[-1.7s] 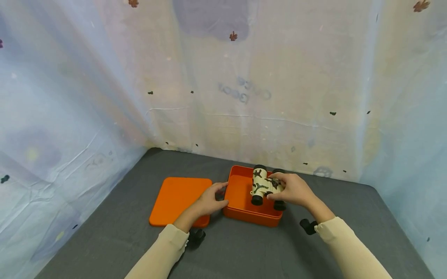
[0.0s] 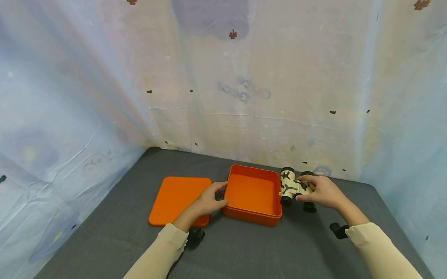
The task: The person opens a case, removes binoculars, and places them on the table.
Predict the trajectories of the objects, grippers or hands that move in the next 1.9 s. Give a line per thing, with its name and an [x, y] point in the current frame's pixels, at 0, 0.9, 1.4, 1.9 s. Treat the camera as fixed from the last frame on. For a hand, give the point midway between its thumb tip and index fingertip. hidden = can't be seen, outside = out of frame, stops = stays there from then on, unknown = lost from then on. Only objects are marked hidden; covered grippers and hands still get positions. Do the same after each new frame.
camouflage binoculars: [298, 188] [306, 194] [305, 198] hidden
right hand: [293, 190] [301, 196] [301, 199] unknown

